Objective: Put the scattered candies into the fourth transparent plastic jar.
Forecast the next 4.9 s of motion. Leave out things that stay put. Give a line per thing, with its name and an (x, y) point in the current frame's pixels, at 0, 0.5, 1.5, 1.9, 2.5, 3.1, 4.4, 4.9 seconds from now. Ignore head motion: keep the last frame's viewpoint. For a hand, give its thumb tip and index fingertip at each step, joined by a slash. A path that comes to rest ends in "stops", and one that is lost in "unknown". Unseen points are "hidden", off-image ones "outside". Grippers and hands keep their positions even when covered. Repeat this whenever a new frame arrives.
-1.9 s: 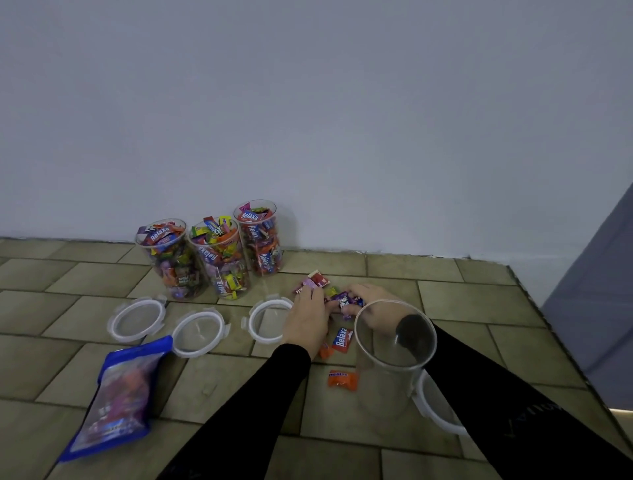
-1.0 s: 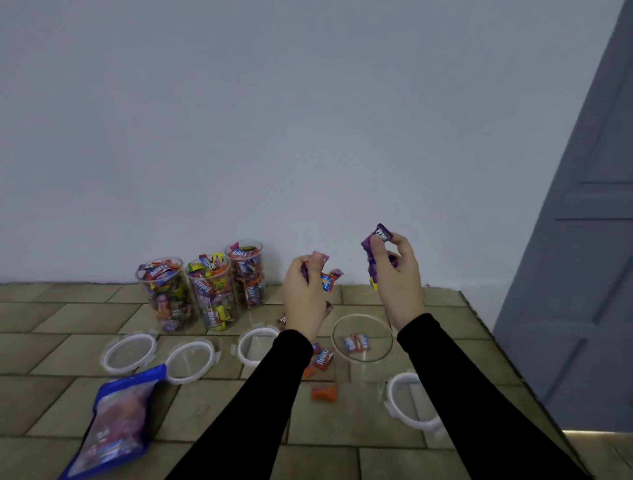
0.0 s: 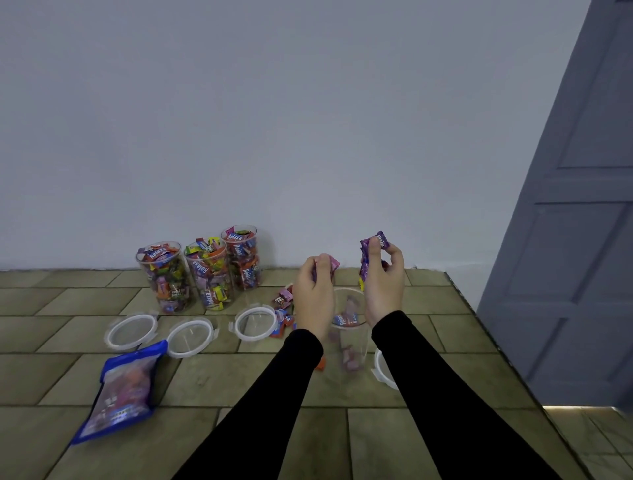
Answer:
handful of pink and mixed candies: (327, 266) (322, 278) hidden hidden hidden hidden hidden hidden
handful of purple candies: (372, 253) (370, 254) (360, 260) (354, 268) (352, 279) hidden hidden hidden
handful of yellow-green candies: hidden hidden hidden hidden hidden hidden (299, 299) (312, 291)
left hand: (323, 254)/(335, 272) (335, 276)/(341, 265) (310, 272)/(351, 290) (311, 273)/(348, 290) (311, 272)/(344, 290) (311, 285)/(329, 290) (302, 299)/(282, 289) (298, 304)/(292, 317)
right hand: (374, 236)/(373, 243) (372, 236)/(370, 243) (354, 251)/(356, 248) (340, 269)/(349, 258) (329, 256)/(332, 274) (366, 245)/(357, 254) (296, 300)/(289, 284) (300, 295)/(305, 300)

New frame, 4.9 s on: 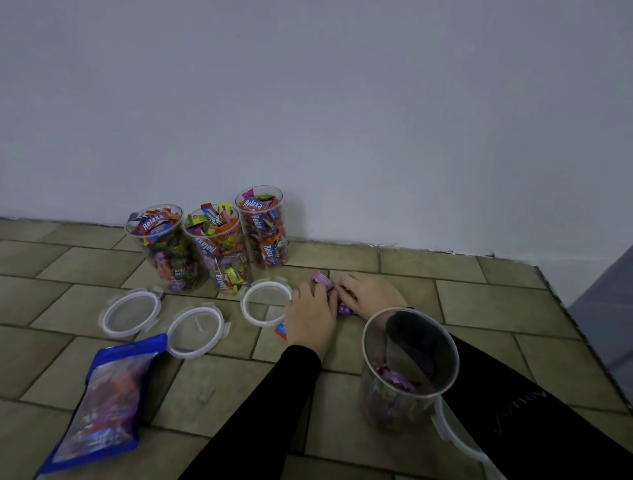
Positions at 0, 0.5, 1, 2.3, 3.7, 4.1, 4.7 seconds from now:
handful of pink and orange candies: (320, 285) (335, 284) (340, 242) (374, 285) hidden hidden hidden
handful of yellow-green candies: (352, 282) (373, 275) (431, 243) (457, 291) hidden hidden hidden
handful of blue and red candies: hidden hidden hidden (276, 375) (276, 375) (270, 352) hidden
handful of pink and purple candies: hidden hidden hidden hidden hidden (338, 312) (340, 298)
clear jar lid with white rim: (267, 303) (267, 303) (267, 303) (267, 303) (267, 303) (267, 303) (293, 291)
left hand: (332, 298)/(323, 313) (339, 285)/(330, 284) (345, 229)/(350, 246) (382, 261)/(384, 281) (336, 294)/(395, 312) (329, 330)/(311, 323) (336, 312)/(330, 299)
right hand: (335, 288)/(342, 292) (365, 265)/(368, 284) (441, 210)/(437, 260) (497, 255)/(460, 298) (486, 244)/(474, 254) (385, 314)/(385, 316) (342, 310)/(328, 273)

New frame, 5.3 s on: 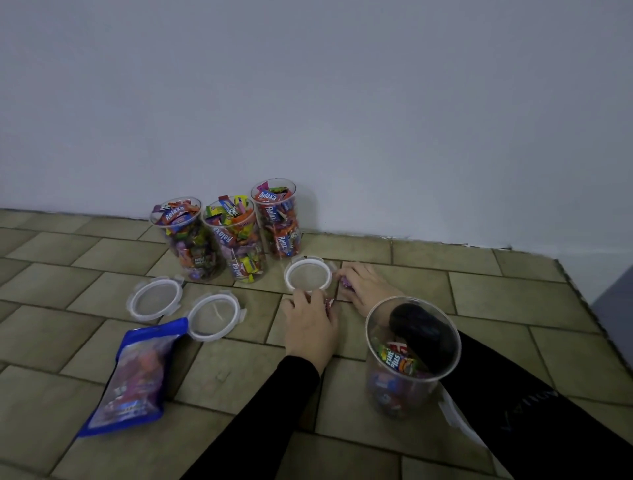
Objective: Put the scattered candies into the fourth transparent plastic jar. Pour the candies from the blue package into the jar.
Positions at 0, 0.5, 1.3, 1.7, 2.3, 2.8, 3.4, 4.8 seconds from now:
handful of blue and red candies: hidden hidden (337, 277) (352, 277) (370, 327) (378, 329) hidden hidden
handful of pink and purple candies: (345, 283) (350, 287) (470, 247) (473, 280) (453, 282) (453, 283) (434, 298) hidden
left hand: (335, 323)/(325, 320) (324, 303)/(325, 290) (325, 271)/(330, 260) (339, 265)/(349, 251) (362, 303)/(387, 290) (386, 304)/(383, 264) (345, 291)/(402, 310) (283, 330)/(295, 326)
right hand: (340, 288)/(335, 274) (345, 285)/(347, 284) (488, 210)/(458, 237) (499, 242)/(458, 263) (482, 242)/(440, 263) (486, 245)/(441, 264) (452, 245)/(421, 268) (263, 331)/(257, 336)

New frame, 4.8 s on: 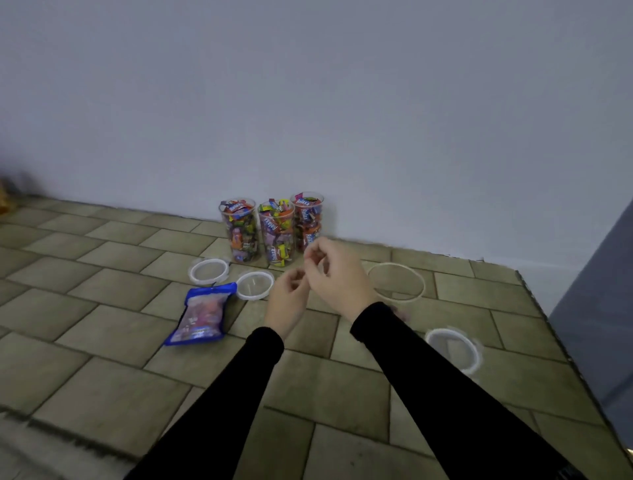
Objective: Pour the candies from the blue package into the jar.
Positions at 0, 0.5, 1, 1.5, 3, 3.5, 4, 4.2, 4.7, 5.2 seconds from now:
blue candy pouch with clear front: (202, 316) (202, 316) (199, 312) (221, 294) (291, 316) (298, 319) (309, 313) (310, 311) (319, 305) (320, 305)
left hand: (311, 278)/(319, 277) (203, 303)/(199, 301) (195, 298)/(188, 297) (218, 270)/(207, 259) (299, 276)/(300, 284) (304, 289)/(310, 293) (313, 282)/(318, 287) (311, 277)/(313, 283) (320, 276)/(314, 292) (323, 280)/(321, 287)
right hand: (308, 261)/(305, 261) (245, 311)/(245, 324) (216, 303)/(212, 313) (252, 266)/(257, 273) (294, 294)/(294, 301) (304, 297)/(306, 305) (322, 285)/(317, 292) (320, 283)/(316, 289) (323, 287)/(323, 300) (323, 288)/(321, 305)

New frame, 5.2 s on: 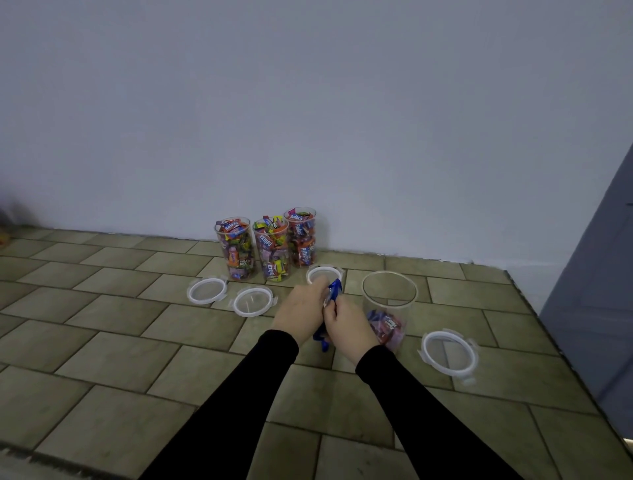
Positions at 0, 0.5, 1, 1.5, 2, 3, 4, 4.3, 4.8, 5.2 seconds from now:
blue candy pouch with clear front: (325, 315) (325, 313) (317, 313) (314, 310) (314, 291) (358, 255) (372, 244) (377, 243) (383, 238) (388, 234)
left hand: (326, 290)/(324, 297) (329, 296)/(334, 288) (302, 290)/(322, 288) (289, 289)/(308, 300) (290, 287)/(315, 298) (328, 231)/(327, 240) (361, 209)/(354, 210) (371, 209)/(358, 201) (382, 203)/(369, 192) (383, 202)/(372, 190)
right hand: (327, 298)/(325, 315) (322, 316)/(333, 307) (332, 303)/(330, 298) (332, 287)/(323, 286) (331, 280)/(321, 259) (390, 267)/(380, 230) (405, 266)/(406, 263) (407, 268)/(408, 262) (412, 269)/(409, 262) (420, 263)/(417, 256)

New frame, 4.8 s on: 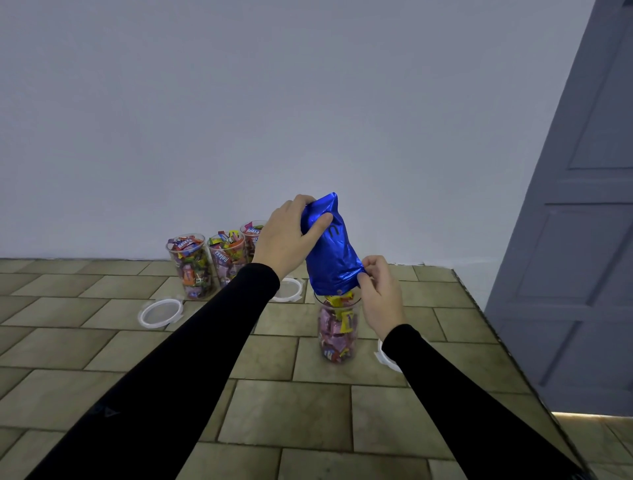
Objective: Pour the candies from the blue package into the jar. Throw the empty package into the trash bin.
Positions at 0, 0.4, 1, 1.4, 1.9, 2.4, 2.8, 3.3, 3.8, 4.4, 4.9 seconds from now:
blue candy pouch with clear front: (331, 246) (336, 242) (333, 243) (322, 235) (314, 251) (208, 253) outside outside outside outside hidden
left hand: (327, 213)/(315, 203) (327, 212)/(318, 201) (311, 227)/(315, 207) (285, 226)/(290, 211) (281, 237)/(289, 234) (179, 259)/(174, 243) outside outside outside outside outside
right hand: (361, 274)/(357, 268) (368, 268)/(364, 261) (372, 262)/(367, 261) (375, 244)/(358, 253) (347, 254)/(353, 236) (249, 270)/(249, 245) (18, 410)/(28, 379) outside outside outside outside

